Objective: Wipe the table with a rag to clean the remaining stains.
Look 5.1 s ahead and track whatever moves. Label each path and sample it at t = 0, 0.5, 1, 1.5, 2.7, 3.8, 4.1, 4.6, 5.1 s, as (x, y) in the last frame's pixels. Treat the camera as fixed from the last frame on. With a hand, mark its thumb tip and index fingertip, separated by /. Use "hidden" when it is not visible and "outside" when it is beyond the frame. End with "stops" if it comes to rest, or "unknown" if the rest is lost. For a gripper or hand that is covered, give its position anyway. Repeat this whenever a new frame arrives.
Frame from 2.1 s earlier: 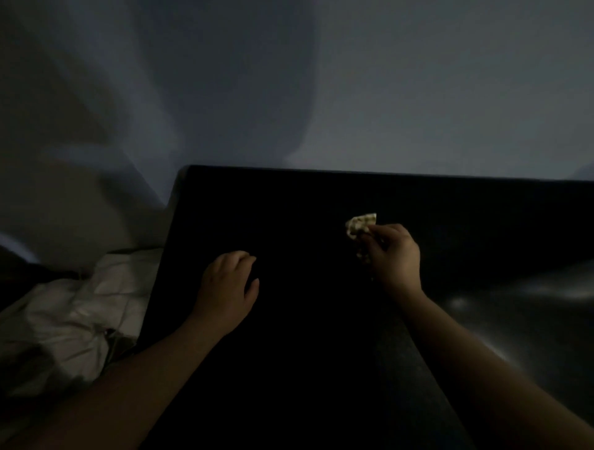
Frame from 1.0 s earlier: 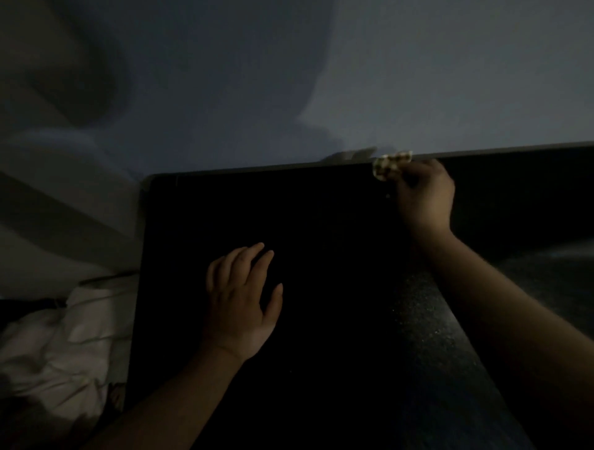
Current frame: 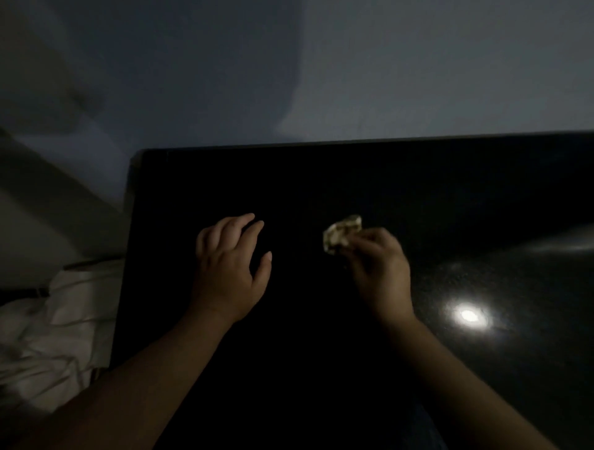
small yellow checkered rag: (341, 235) (373, 208) (395, 217) (387, 259) (393, 373) outside (412, 424) outside outside
left hand: (268, 251)/(261, 224) (268, 251)/(261, 223) (269, 251)/(261, 222) (267, 253)/(260, 224) (295, 370)/(291, 330) outside/(284, 429) outside outside outside
right hand: (344, 252)/(340, 239) (375, 225)/(374, 214) (396, 231)/(398, 220) (393, 279)/(390, 266) (396, 392)/(392, 380) outside outside/(410, 426) outside outside

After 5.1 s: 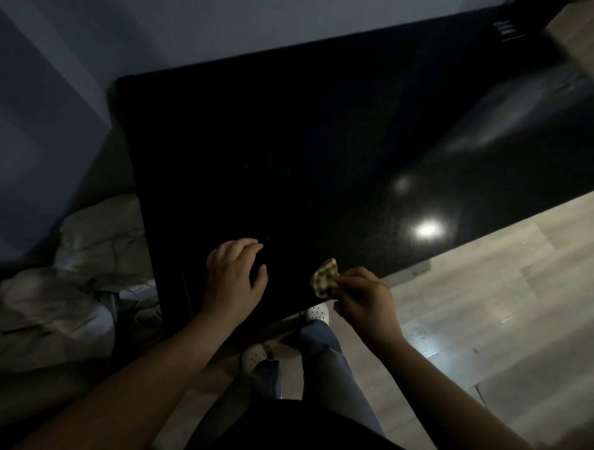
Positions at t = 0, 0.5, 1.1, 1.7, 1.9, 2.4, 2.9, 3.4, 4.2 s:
small yellow checkered rag: (325, 278) (290, 137) (249, 47) (240, 71) (255, 68) (266, 76) (265, 100) (250, 148) (286, 122)
left hand: (264, 264)/(259, 249) (207, 190)/(201, 182) (192, 150)/(184, 138) (193, 148)/(185, 137) (194, 148)/(185, 136) (194, 148)/(186, 137) (193, 148)/(185, 136) (192, 147)/(183, 134) (191, 156)/(184, 147)
right hand: (332, 289)/(328, 280) (294, 145)/(292, 138) (253, 49)/(254, 49) (245, 75)/(246, 75) (258, 75)/(259, 72) (269, 84)/(269, 81) (271, 109)/(267, 103) (257, 159)/(248, 148) (289, 132)/(288, 126)

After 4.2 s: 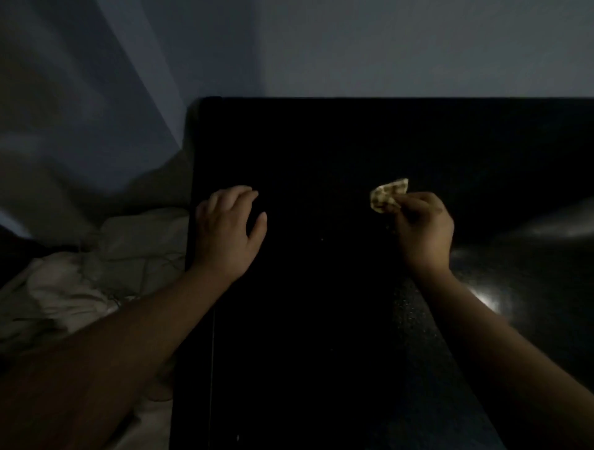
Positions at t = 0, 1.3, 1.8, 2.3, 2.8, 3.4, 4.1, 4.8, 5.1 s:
small yellow checkered rag: (388, 196) (397, 262) (370, 358) (365, 408) (372, 427) (395, 410) (347, 205) (318, 95) (280, 122)
left hand: (263, 213)/(255, 196) (255, 307)/(251, 277) (256, 309)/(251, 278) (256, 311)/(251, 278) (254, 309)/(250, 277) (254, 298)/(246, 267) (227, 230)/(218, 210) (227, 216)/(216, 196) (226, 217)/(216, 198)
right hand: (389, 209)/(387, 200) (396, 278)/(396, 266) (373, 384)/(373, 366) (369, 436)/(368, 416) outside/(374, 439) (398, 444)/(396, 418) (353, 218)/(348, 207) (320, 98)/(322, 102) (282, 134)/(285, 129)

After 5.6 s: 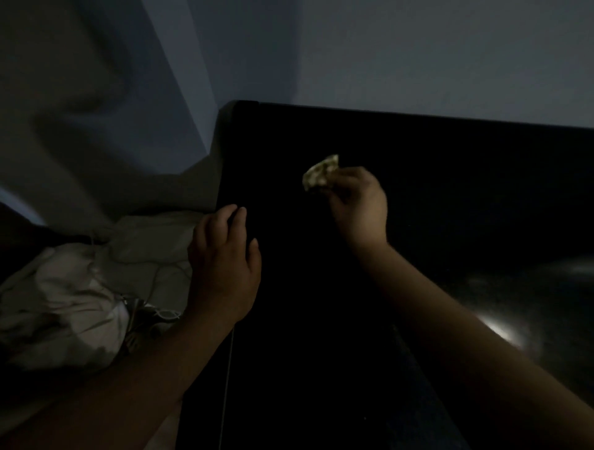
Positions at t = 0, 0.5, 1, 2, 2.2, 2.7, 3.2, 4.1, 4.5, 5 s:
small yellow checkered rag: (320, 174) (331, 191) (344, 216) (356, 278) (318, 360) (325, 398) outside (362, 256) (335, 135) (311, 111)
left hand: (254, 239)/(243, 212) (254, 240)/(242, 210) (254, 241)/(241, 211) (241, 344)/(224, 298) (234, 347)/(218, 305) (231, 344)/(217, 304) (230, 346)/(217, 307) (233, 238)/(215, 218) (232, 215)/(213, 194) (233, 216)/(214, 193)
right hand: (322, 192)/(322, 183) (337, 212)/(334, 202) (345, 237)/(344, 224) (361, 297)/(358, 278) (325, 390)/(322, 365) (333, 424)/(329, 401) outside (371, 272)/(371, 254) (338, 140)/(339, 133) (310, 116)/(310, 112)

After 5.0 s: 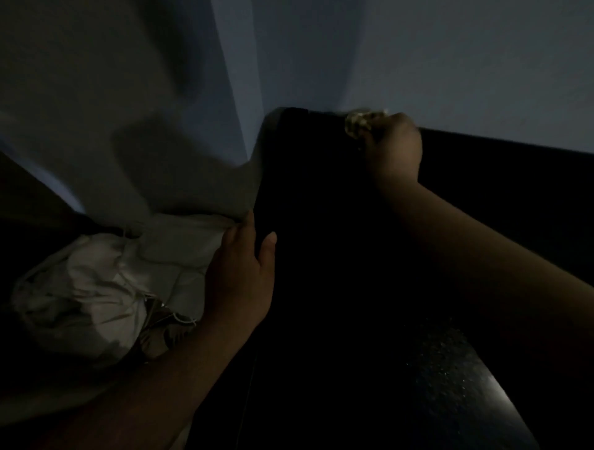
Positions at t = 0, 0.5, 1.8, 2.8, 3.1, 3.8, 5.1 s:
small yellow checkered rag: (365, 124) (368, 151) (324, 283) (326, 341) (354, 365) (379, 410) outside
left hand: (269, 230)/(250, 202) (270, 230)/(251, 204) (268, 227)/(248, 204) (245, 313)/(237, 279) (245, 314)/(235, 280) (215, 412)/(224, 359) outside/(182, 435)
right hand: (363, 129)/(363, 125) (367, 162)/(367, 155) (325, 302)/(321, 283) (328, 371)/(326, 343) (358, 391)/(353, 370) (375, 440)/(379, 411) outside

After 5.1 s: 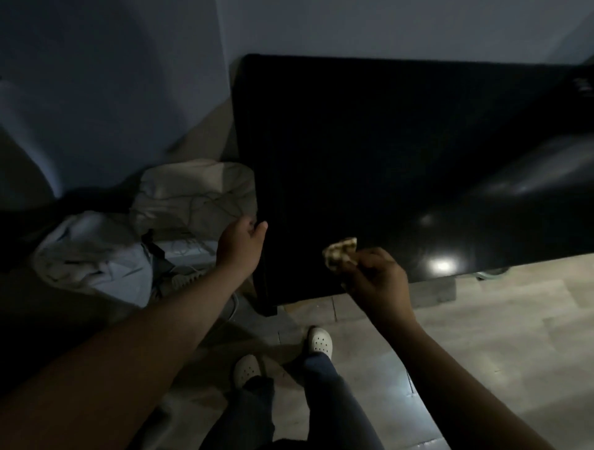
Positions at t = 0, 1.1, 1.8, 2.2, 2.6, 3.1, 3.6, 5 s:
small yellow checkered rag: (340, 254) (285, 50) (295, 54) (271, 101) (273, 93) (301, 84) (302, 100) (290, 186)
left hand: (263, 222)/(258, 227) (264, 116)/(257, 120) (263, 118)/(254, 117) (255, 123)/(249, 120) (257, 133)/(254, 138) (263, 147)/(260, 148) (262, 178)/(255, 166) (232, 251)/(225, 242)
right hand: (344, 268)/(341, 266) (290, 53)/(289, 50) (299, 58)/(297, 56) (279, 103)/(275, 101) (282, 104)/(274, 98) (304, 93)/(302, 88) (305, 110)/(304, 106) (301, 203)/(297, 196)

